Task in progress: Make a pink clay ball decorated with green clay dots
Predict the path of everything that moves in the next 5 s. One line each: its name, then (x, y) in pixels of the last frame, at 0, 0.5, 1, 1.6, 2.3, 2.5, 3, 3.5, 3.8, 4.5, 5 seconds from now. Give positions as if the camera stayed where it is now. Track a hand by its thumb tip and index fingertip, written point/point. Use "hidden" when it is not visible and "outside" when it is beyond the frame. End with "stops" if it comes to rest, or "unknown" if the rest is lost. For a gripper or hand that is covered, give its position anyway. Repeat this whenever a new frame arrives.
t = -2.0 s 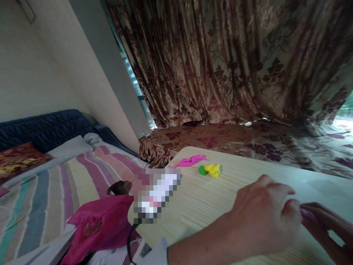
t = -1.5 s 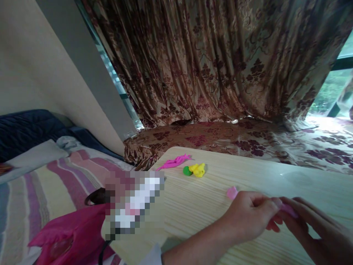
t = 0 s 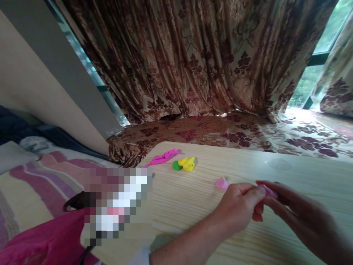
light pink clay piece: (269, 192) (265, 196) (273, 196) (268, 195) (263, 193) (265, 193) (258, 196) (263, 195) (263, 194) (261, 191) (265, 192)
left hand: (263, 187)/(269, 208) (262, 190)/(269, 205) (267, 190)/(273, 215) (254, 180)/(266, 213) (260, 189)/(265, 211) (264, 184)/(270, 205) (257, 179)/(265, 209) (268, 189)/(272, 200) (266, 188)/(272, 201) (268, 186)/(272, 200) (267, 183)/(273, 198)
right hand: (269, 204)/(261, 187) (265, 208)/(257, 189) (264, 206)/(263, 206) (266, 201)/(261, 196) (267, 198)/(258, 193) (268, 200)/(258, 193) (268, 197)/(266, 209) (272, 196)/(260, 187) (263, 201)/(255, 190) (266, 201)/(257, 190) (268, 199)/(262, 192)

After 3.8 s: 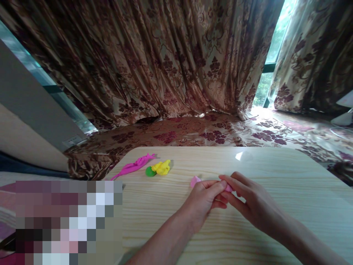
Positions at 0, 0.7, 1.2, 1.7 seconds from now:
right hand: (226, 194)/(220, 185) (227, 194)/(219, 185) (229, 192)/(224, 186) (226, 193)/(218, 193)

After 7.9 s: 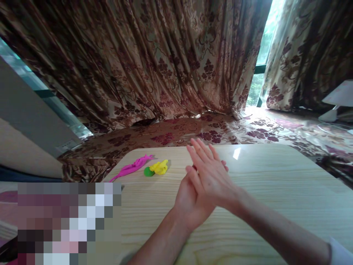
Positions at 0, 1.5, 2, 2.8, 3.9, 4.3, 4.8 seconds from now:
left hand: (198, 163)/(215, 157) (218, 172)/(230, 181) (223, 175)/(229, 182) (226, 176)/(232, 178) (225, 182)/(225, 188) (228, 186)/(230, 191) (225, 179)/(227, 179)

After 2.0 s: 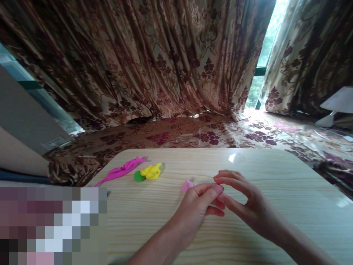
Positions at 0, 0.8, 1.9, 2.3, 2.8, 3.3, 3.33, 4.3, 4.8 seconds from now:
left hand: (220, 187)/(227, 194) (224, 188)/(230, 190) (222, 194)/(222, 201) (225, 199)/(228, 204) (222, 191)/(225, 189) (224, 194)/(222, 201) (224, 194)/(221, 202) (223, 192)/(221, 196) (221, 190)/(220, 188)
right hand: (222, 196)/(215, 183) (225, 193)/(219, 195) (224, 194)/(215, 192) (223, 191)/(221, 197) (224, 193)/(216, 189) (223, 192)/(217, 194) (223, 191)/(217, 195) (223, 191)/(219, 195) (222, 191)/(217, 191)

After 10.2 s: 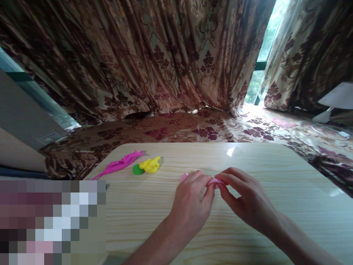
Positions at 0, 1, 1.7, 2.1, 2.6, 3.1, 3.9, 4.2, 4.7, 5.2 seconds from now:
left hand: (214, 183)/(217, 186) (214, 182)/(216, 178) (214, 186)/(218, 189) (213, 184)/(217, 187) (213, 183)/(216, 183) (214, 184)/(218, 186) (213, 184)/(218, 187) (214, 185)/(219, 188) (214, 184)/(218, 188) (214, 181)/(218, 180)
right hand: (221, 186)/(213, 182) (222, 183)/(218, 184) (221, 187)/(218, 192) (221, 184)/(214, 182) (221, 183)/(217, 183) (221, 186)/(215, 187) (219, 186)/(216, 186) (220, 184)/(217, 184) (222, 184)/(217, 185) (220, 183)/(216, 181)

